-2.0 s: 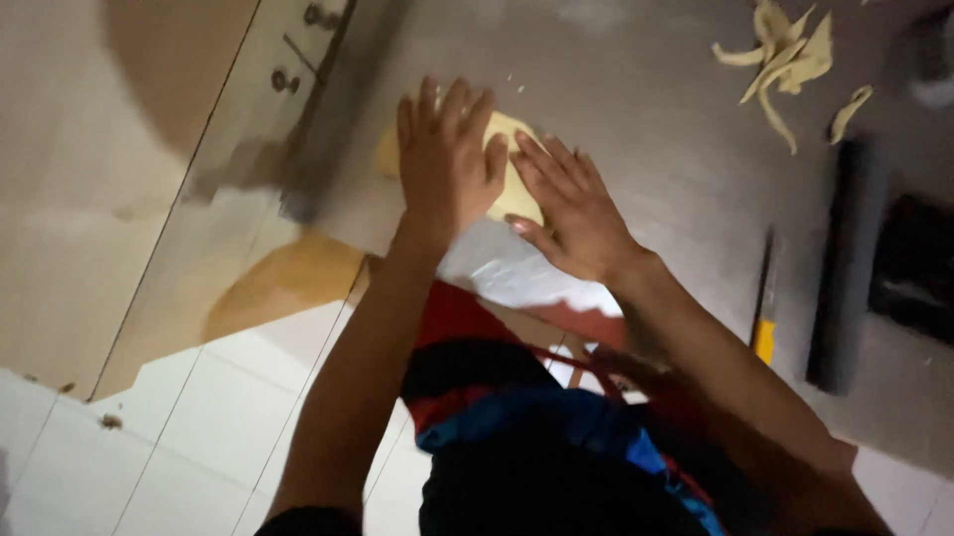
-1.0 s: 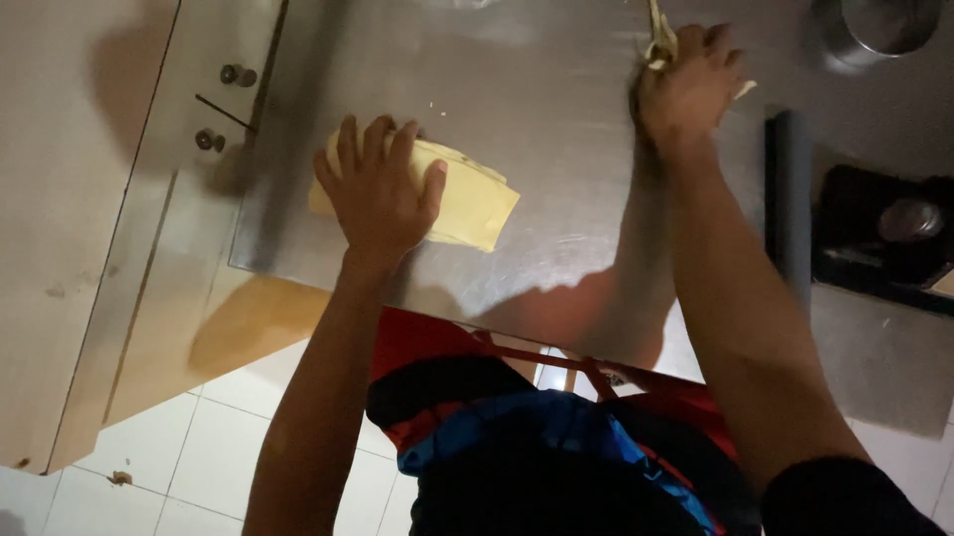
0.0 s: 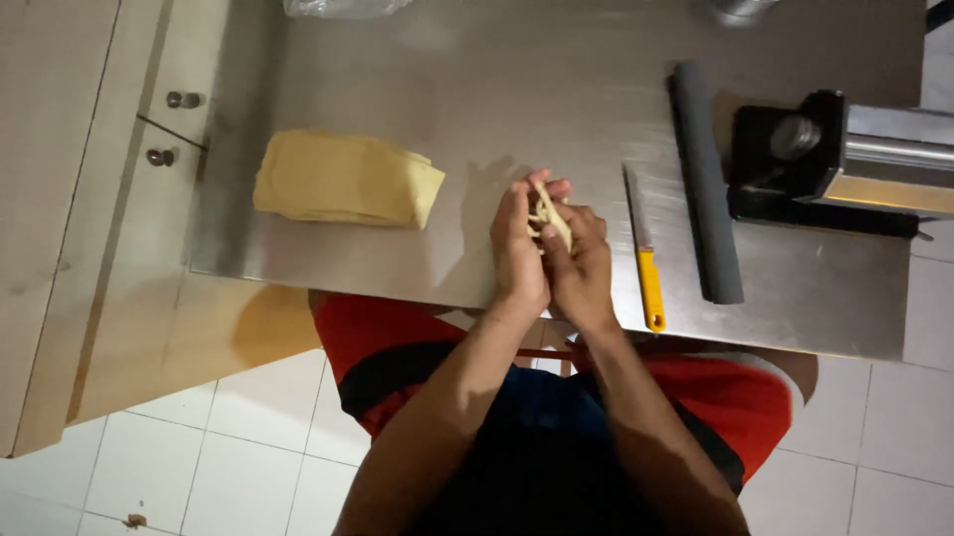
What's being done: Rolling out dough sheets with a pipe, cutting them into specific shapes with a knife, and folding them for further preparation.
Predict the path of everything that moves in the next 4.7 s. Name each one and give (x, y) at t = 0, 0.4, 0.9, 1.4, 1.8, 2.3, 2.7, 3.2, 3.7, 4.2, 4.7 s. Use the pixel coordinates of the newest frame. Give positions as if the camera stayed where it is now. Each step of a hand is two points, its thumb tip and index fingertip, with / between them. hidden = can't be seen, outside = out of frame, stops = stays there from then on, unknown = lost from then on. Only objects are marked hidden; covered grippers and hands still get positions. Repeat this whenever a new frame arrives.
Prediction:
pale yellow dough scraps: (547, 217) (583, 265) (601, 280) (621, 296) (601, 269) (574, 233) (593, 269) (618, 273) (590, 297) (594, 276) (586, 249)
left hand: (516, 184)/(546, 173) (554, 198)/(560, 228) (620, 249)/(624, 197) (605, 234)/(581, 187) (615, 239)/(596, 218) (529, 187)/(560, 222) (602, 241)/(627, 249) (615, 245)/(653, 262) (579, 210)/(593, 272) (606, 243)/(634, 255) (608, 224)/(629, 265)
right hand: (620, 212)/(591, 184) (652, 238)/(665, 220) (669, 243)/(631, 213) (680, 220)/(637, 268) (665, 226)/(649, 154) (607, 249)/(612, 208) (579, 291)/(598, 213) (583, 272)/(599, 244) (573, 285)/(593, 241) (565, 278)/(569, 262) (566, 266)/(574, 249)

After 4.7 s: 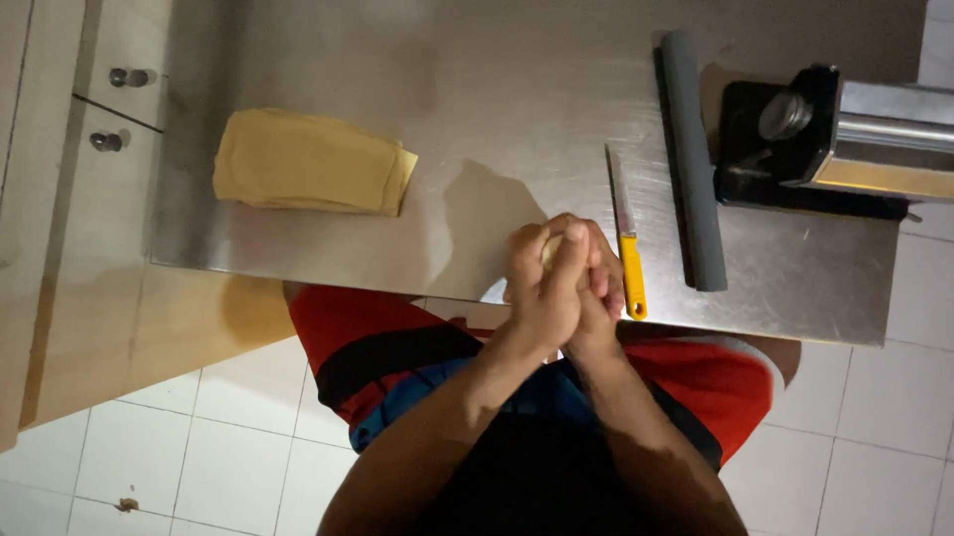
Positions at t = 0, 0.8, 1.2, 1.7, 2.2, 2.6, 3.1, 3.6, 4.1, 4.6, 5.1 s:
pale yellow dough scraps: (553, 250) (547, 243) (565, 248) (565, 247) (553, 254) (562, 248) (550, 260) (540, 253) (558, 232) (569, 243) (577, 244)
left hand: (581, 219)/(603, 262) (583, 222)/(590, 239) (643, 256)/(635, 245) (638, 250)/(632, 243) (628, 279)/(618, 250) (631, 265)/(638, 242) (544, 204)/(568, 258) (479, 181)/(539, 210) (575, 222)/(566, 192) (602, 250)/(596, 186) (584, 235)/(606, 213)
right hand: (538, 262)/(547, 244) (544, 260)/(560, 235) (566, 257)/(573, 244) (559, 248)/(549, 229) (550, 247)/(569, 239) (589, 244)/(600, 248) (529, 246)/(556, 214) (585, 263)/(558, 205) (568, 244)/(557, 233) (575, 250)/(551, 264) (582, 243)/(630, 220)

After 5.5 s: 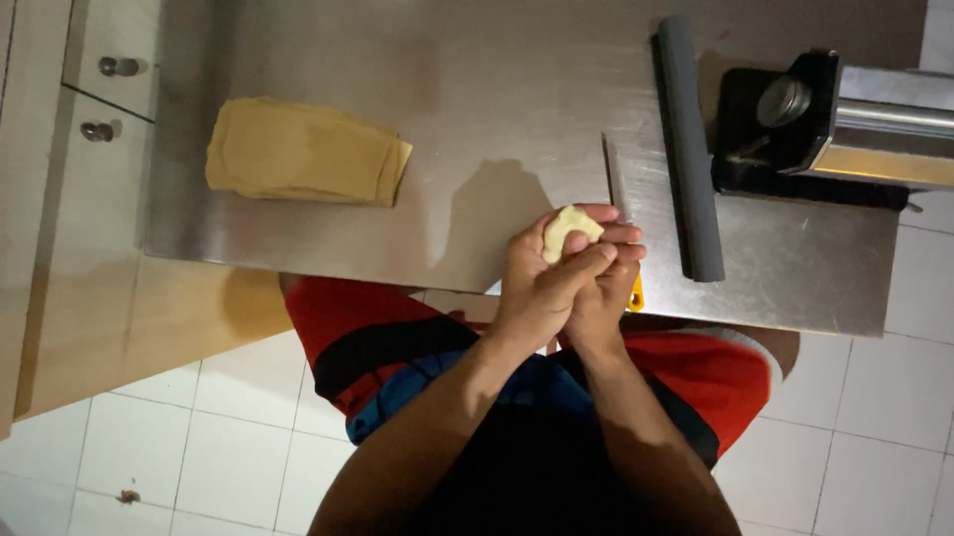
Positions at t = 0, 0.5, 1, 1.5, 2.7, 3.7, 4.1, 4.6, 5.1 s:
pale yellow dough scraps: (569, 232) (568, 241) (568, 239) (556, 249) (576, 208) (540, 233) (552, 237) (577, 237) (543, 233)
left hand: (631, 254)/(620, 214) (586, 193)/(616, 204) (579, 196)/(620, 204) (564, 227)/(602, 216) (531, 203)/(559, 163) (520, 185)/(563, 180) (507, 194)/(568, 178) (587, 229)/(601, 206) (567, 228)/(574, 217)
right hand: (576, 239)/(571, 241) (595, 215)/(587, 217) (587, 207)/(584, 199) (565, 217)/(562, 205) (580, 214)/(573, 181) (561, 251)/(595, 187) (569, 237)/(569, 213) (627, 223)/(628, 176) (551, 238)/(578, 212)

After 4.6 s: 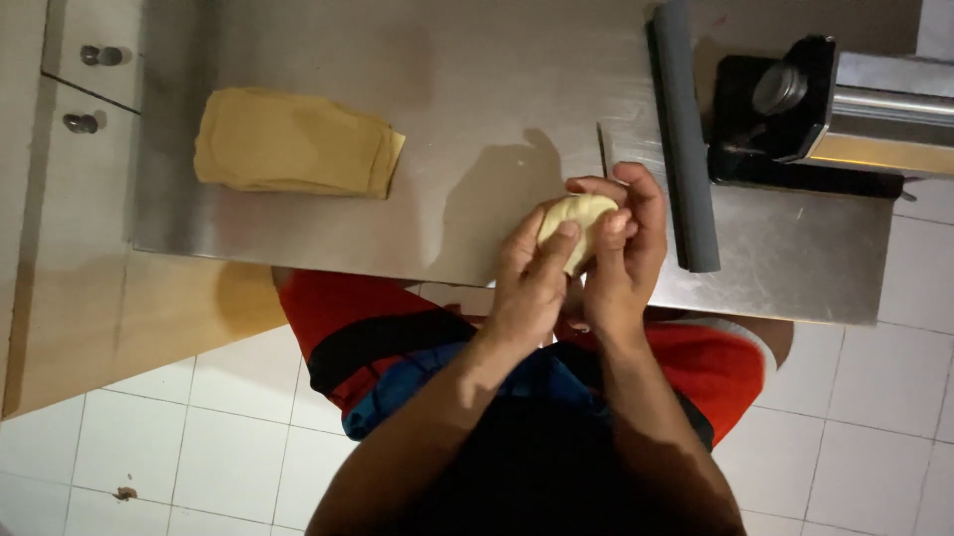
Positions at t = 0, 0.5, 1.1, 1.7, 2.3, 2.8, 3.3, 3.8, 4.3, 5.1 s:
pale yellow dough scraps: (575, 228) (541, 225) (553, 259) (591, 274) (587, 254) (592, 257) (630, 273) (576, 249) (550, 214) (529, 204)
left hand: (585, 220)/(600, 197) (565, 219)/(572, 208) (542, 239)/(563, 251) (599, 247)/(625, 274) (625, 255)/(615, 255) (619, 254)/(615, 260) (659, 277)/(648, 279) (600, 245)/(610, 249) (542, 185)/(573, 201) (549, 196)/(543, 184)
right hand: (625, 214)/(627, 166) (549, 230)/(576, 203) (550, 256)/(552, 224) (596, 258)/(593, 238) (574, 255)/(590, 227) (572, 256)/(588, 234) (639, 271)/(622, 246) (586, 240)/(575, 226) (534, 226)/(552, 193) (533, 232)/(544, 177)

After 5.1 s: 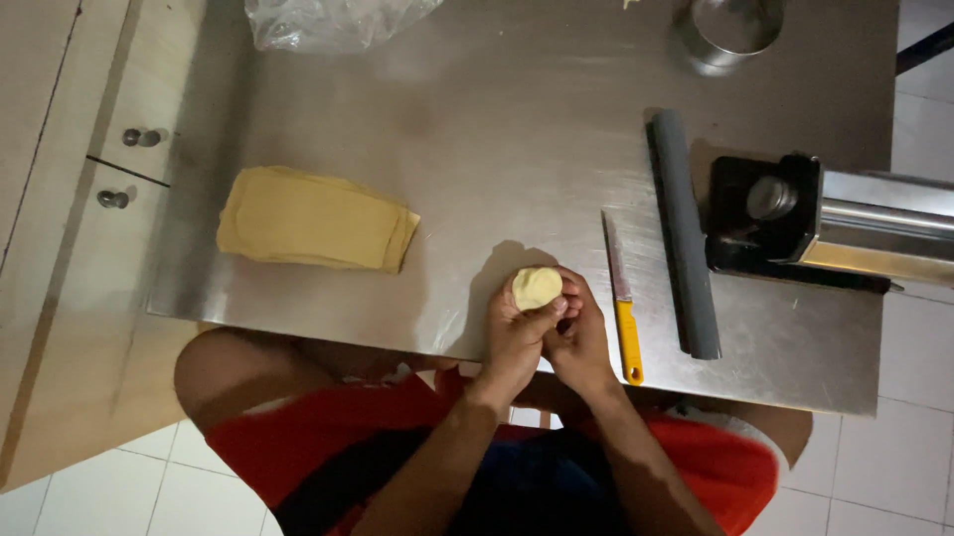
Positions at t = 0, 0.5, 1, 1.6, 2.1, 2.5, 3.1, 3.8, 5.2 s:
pale yellow dough scraps: (537, 289) (539, 297) (542, 310) (543, 328) (535, 329) (519, 344) (549, 317) (572, 346) (550, 307)
left hand: (557, 285)/(550, 272) (544, 275)/(559, 278) (544, 287)/(562, 274) (564, 299)/(578, 278) (497, 265)/(516, 264) (456, 264)/(483, 296) (553, 319)/(554, 298) (541, 304)/(564, 283) (559, 291)/(580, 273)
right hand: (539, 314)/(551, 264) (528, 319)/(537, 275) (547, 299)/(534, 290) (548, 321)/(533, 317) (537, 333)/(539, 307) (527, 342)/(520, 331) (561, 341)/(553, 324) (585, 308)/(553, 311) (591, 310)/(602, 271)

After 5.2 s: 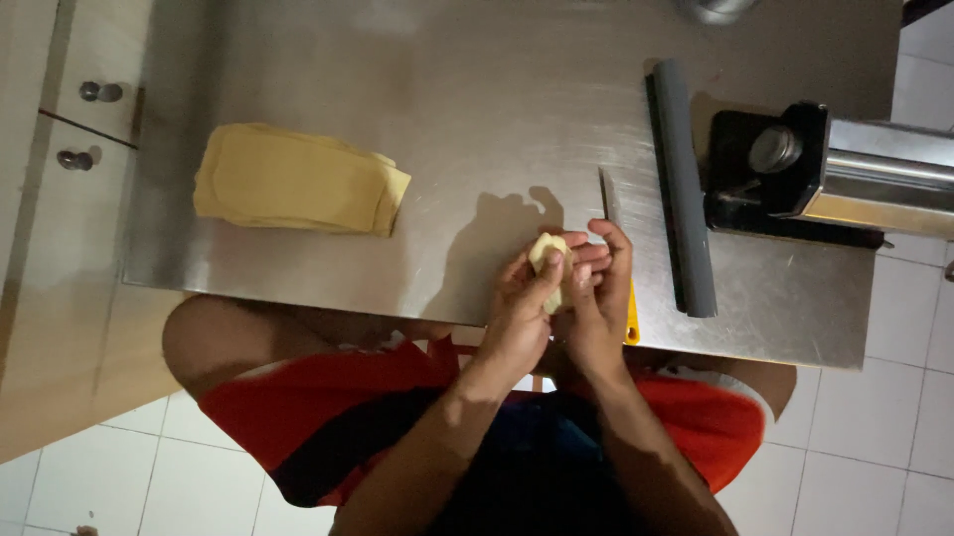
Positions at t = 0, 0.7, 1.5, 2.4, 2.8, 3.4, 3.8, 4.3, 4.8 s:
pale yellow dough scraps: (550, 266) (545, 270) (547, 291) (540, 300) (547, 291) (537, 289) (544, 280) (547, 282) (539, 290)
left hand: (561, 248)/(581, 230) (596, 270)/(592, 244) (543, 252)/(578, 236) (550, 255)/(578, 281) (534, 257)/(565, 274) (528, 261)/(558, 284) (593, 285)/(582, 269) (602, 312)/(580, 262) (584, 275)/(588, 251)
right hand: (592, 269)/(602, 230) (558, 261)/(554, 245) (551, 272)/(552, 254) (526, 287)/(548, 240) (528, 302)/(538, 268) (519, 288)/(525, 263) (532, 282)/(540, 280) (558, 274)/(551, 271) (566, 262)/(540, 255)

